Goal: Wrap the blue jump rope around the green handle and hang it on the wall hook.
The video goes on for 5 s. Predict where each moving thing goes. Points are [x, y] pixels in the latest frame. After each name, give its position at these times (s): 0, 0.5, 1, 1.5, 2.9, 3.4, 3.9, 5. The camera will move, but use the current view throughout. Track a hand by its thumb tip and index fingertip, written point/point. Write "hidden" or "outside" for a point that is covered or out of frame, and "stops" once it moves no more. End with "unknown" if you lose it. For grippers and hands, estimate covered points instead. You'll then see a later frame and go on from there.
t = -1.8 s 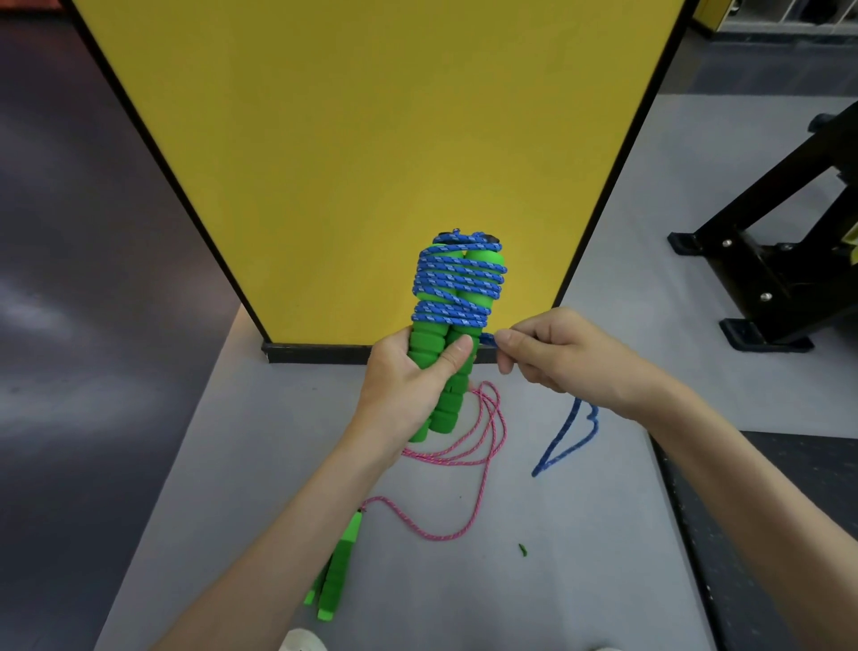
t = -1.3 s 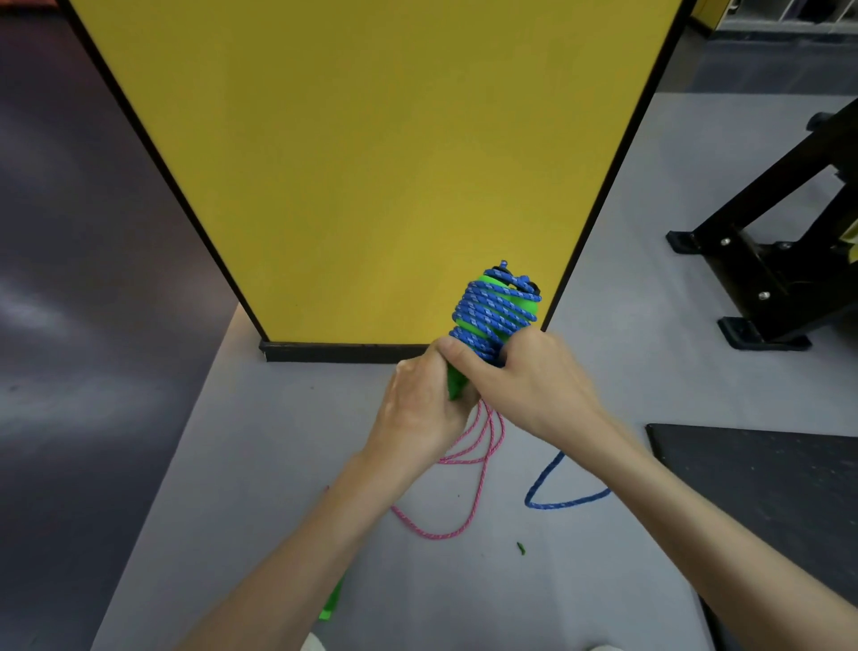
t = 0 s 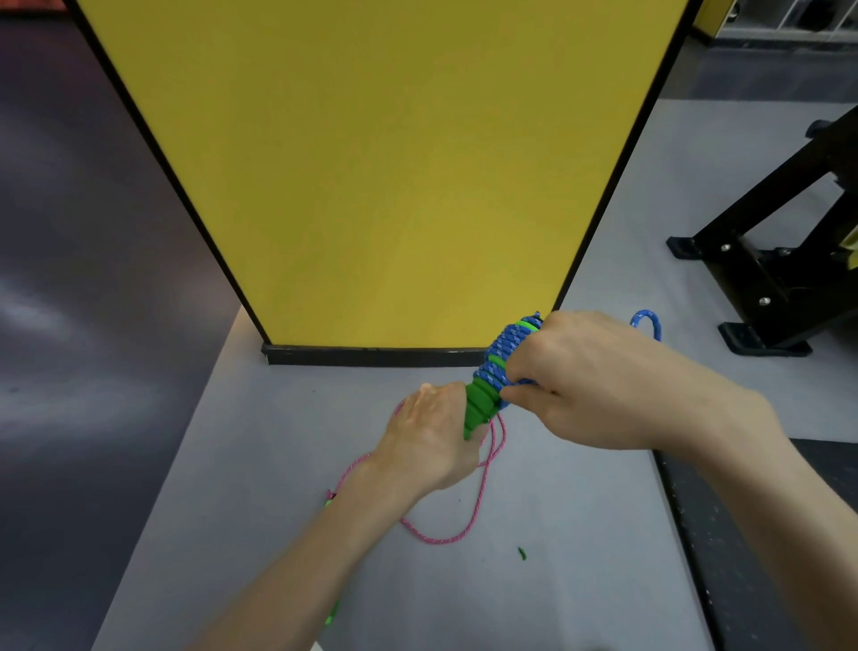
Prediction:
blue jump rope with green handles: [495, 376] [556, 465] [563, 409] [504, 335] [457, 312] [453, 313] [490, 356] [499, 413]
left hand: [486, 416]/[468, 407] [523, 487]/[501, 466] [549, 458]/[525, 450] [510, 384]/[512, 379] [459, 345]/[451, 355] [457, 340]/[442, 354] [479, 387]/[454, 375] [465, 416]/[467, 401]
right hand: [502, 375]/[559, 382] [499, 405]/[515, 405] unknown

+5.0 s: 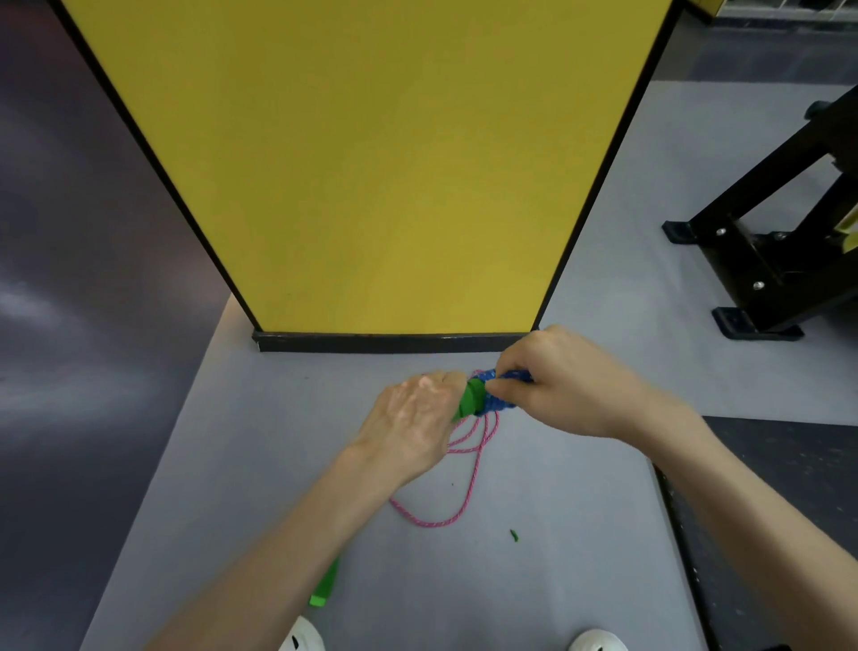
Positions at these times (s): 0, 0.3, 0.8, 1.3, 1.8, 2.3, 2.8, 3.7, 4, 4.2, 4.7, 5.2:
blue jump rope with green handles: [488, 397] [549, 438] [535, 337] [471, 297] [459, 285] [443, 281] [437, 282] [444, 272] [448, 265] [447, 265] [437, 266] [438, 264]
left hand: [454, 401]/[457, 386] [510, 459]/[494, 439] [529, 400]/[515, 379] [479, 316]/[473, 336] [465, 302]/[462, 322] [446, 298]/[479, 335] [446, 297]/[475, 316] [469, 299]/[472, 321] [486, 314]/[472, 322] [470, 311]/[471, 318] [463, 303]/[469, 313] [462, 312]/[467, 306]
right hand: [487, 376]/[525, 392] [497, 384]/[510, 396] [532, 368]/[543, 376] [495, 343]/[490, 358] [491, 333]/[488, 338] [442, 376]/[469, 364] [436, 371]/[449, 373] [449, 363]/[477, 356] [445, 362]/[478, 367] [441, 362]/[459, 365] [448, 350]/[456, 375] [466, 345]/[445, 356]

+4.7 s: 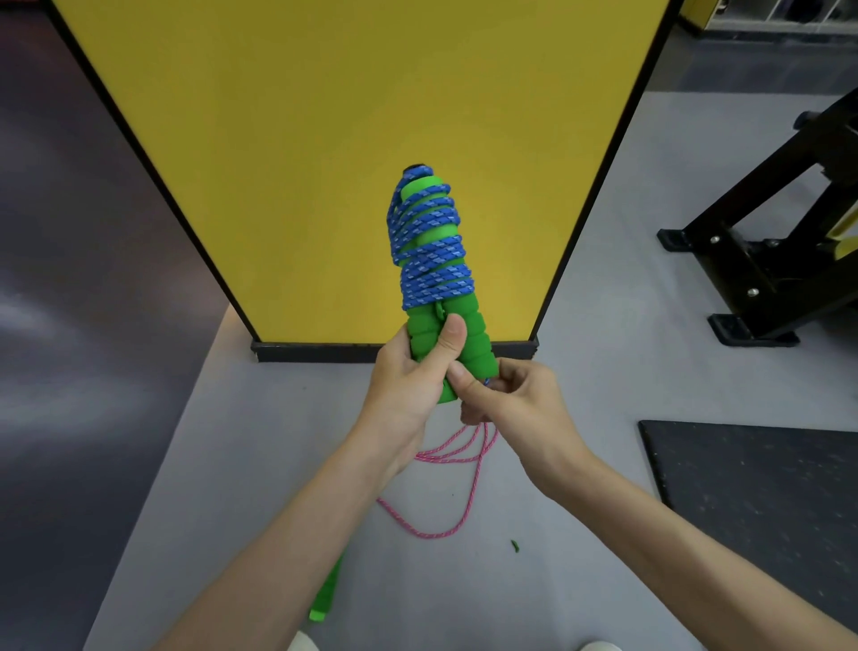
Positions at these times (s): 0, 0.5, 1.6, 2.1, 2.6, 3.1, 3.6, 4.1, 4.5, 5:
blue jump rope with green handles: [436, 279] [436, 277] [436, 291] [447, 298] [461, 307] [455, 293] [460, 288] [457, 293] [472, 301] [487, 313]
left hand: [461, 316]/[468, 325] [460, 325]/[465, 319] [484, 357]/[475, 338] [483, 363]/[462, 349] [488, 370]/[462, 351] [493, 390]/[472, 349] [487, 385]/[478, 344] [483, 390]/[474, 344] [490, 402]/[480, 350] [510, 401]/[479, 352]
right hand: [447, 362]/[455, 387] [465, 357]/[444, 369] [478, 356]/[463, 373] [475, 367]/[472, 386] [480, 379]/[472, 385] [491, 375]/[477, 381] [502, 380]/[483, 381] [505, 384]/[497, 379] [510, 375]/[508, 380] [504, 386]/[499, 379]

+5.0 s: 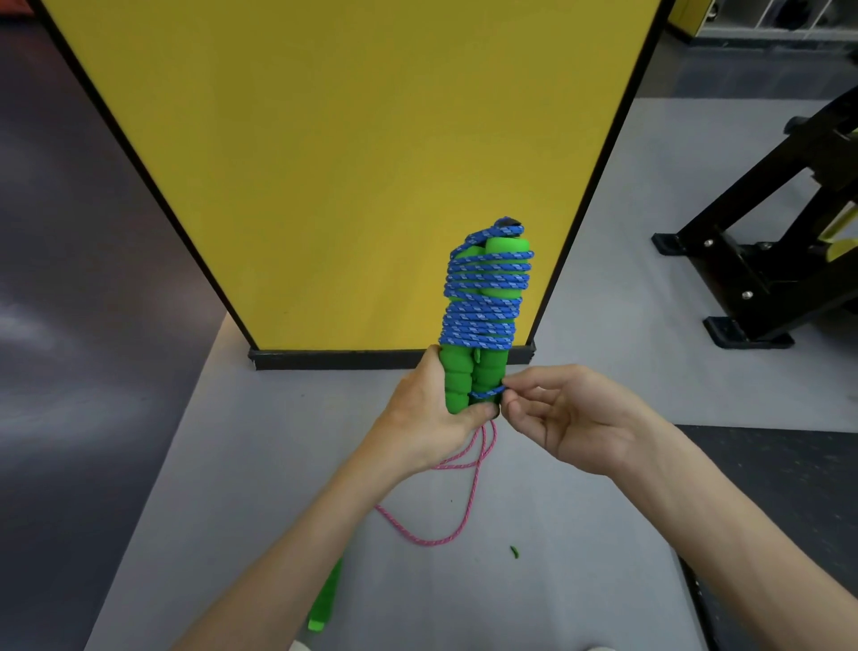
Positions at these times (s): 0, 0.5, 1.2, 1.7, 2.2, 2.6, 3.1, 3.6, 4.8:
blue jump rope with green handles: [481, 319] [479, 318] [491, 321] [502, 326] [491, 323] [499, 328] [496, 322] [477, 310] [487, 341]
left hand: [506, 406]/[474, 358] [499, 399]/[474, 362] [494, 386]/[458, 363] [494, 395]/[462, 381] [493, 383]/[455, 374] [494, 387]/[457, 382] [505, 398]/[473, 379] [497, 387]/[465, 364] [488, 340]/[488, 315]
right hand: [499, 392]/[494, 385] [509, 368]/[514, 355] [499, 367]/[501, 376] [519, 355]/[513, 358] [493, 362]/[493, 372] [514, 360]/[509, 368] [519, 342]/[518, 351] [530, 316]/[508, 348] [491, 348]/[476, 325]

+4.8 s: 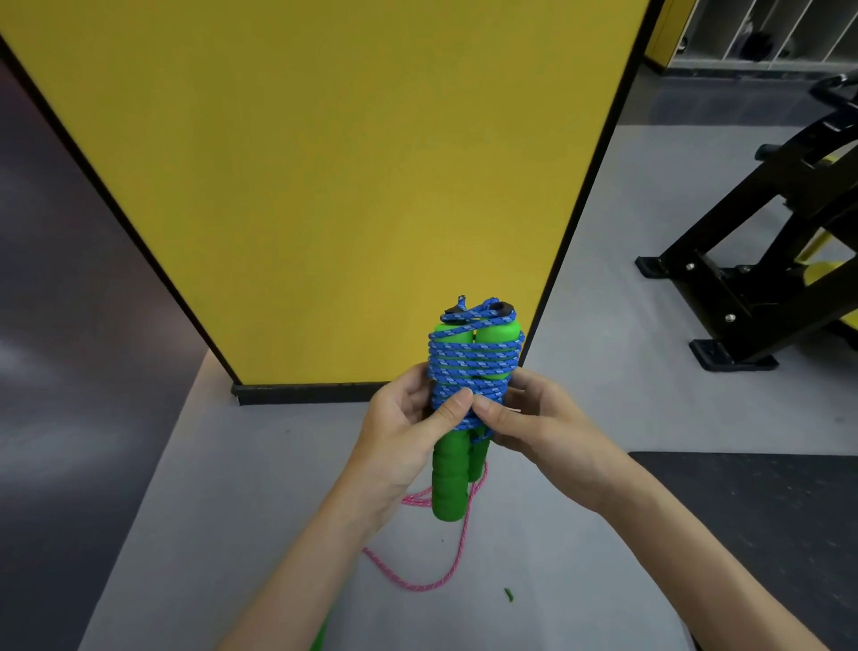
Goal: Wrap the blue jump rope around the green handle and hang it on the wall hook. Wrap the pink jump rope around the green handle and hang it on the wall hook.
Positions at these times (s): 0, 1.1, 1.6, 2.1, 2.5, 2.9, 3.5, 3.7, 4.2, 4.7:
blue jump rope with green handles: [469, 397] [500, 55] outside outside outside outside outside outside outside hidden

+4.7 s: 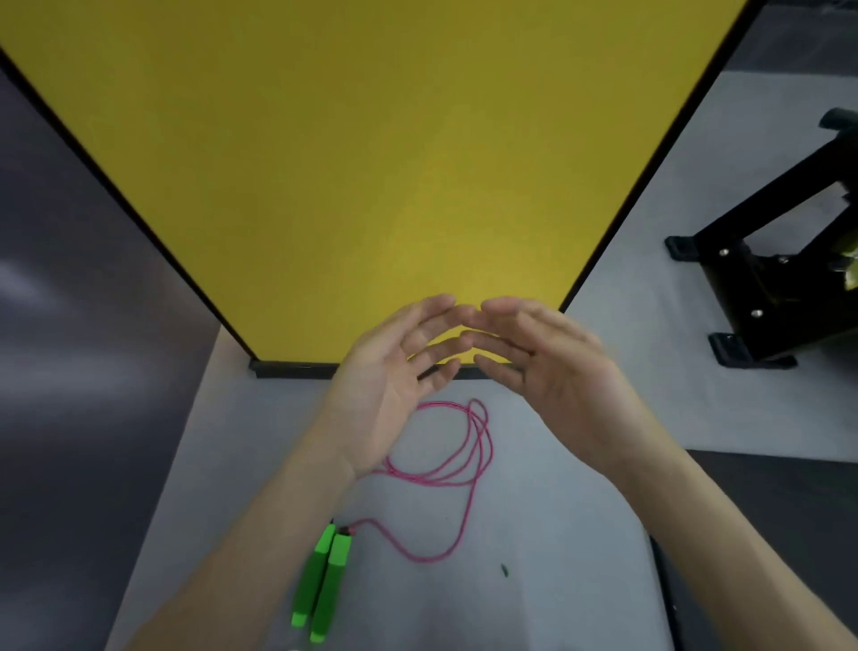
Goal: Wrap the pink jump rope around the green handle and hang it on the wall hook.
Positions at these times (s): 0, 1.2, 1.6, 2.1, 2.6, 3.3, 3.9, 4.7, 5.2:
pink jump rope with green handles: [429, 481] [429, 481] [323, 567] [385, 528] [448, 540] [435, 510] [417, 497] [456, 524] [471, 536]
left hand: [423, 307]/[457, 303] [347, 522]/[341, 493] [334, 528]/[316, 520] [407, 476]/[415, 471] [496, 520]/[500, 484] [470, 480]/[472, 451] [456, 458]/[466, 468] [491, 495]/[498, 490] [508, 502]/[509, 514]
right hand: [515, 318]/[481, 309] [420, 517]/[416, 507] [417, 523]/[411, 514] [429, 484]/[418, 433] [497, 443]/[485, 459] [480, 496]/[464, 508] [468, 520]/[467, 544] [505, 508]/[489, 489] [517, 494]/[507, 482]

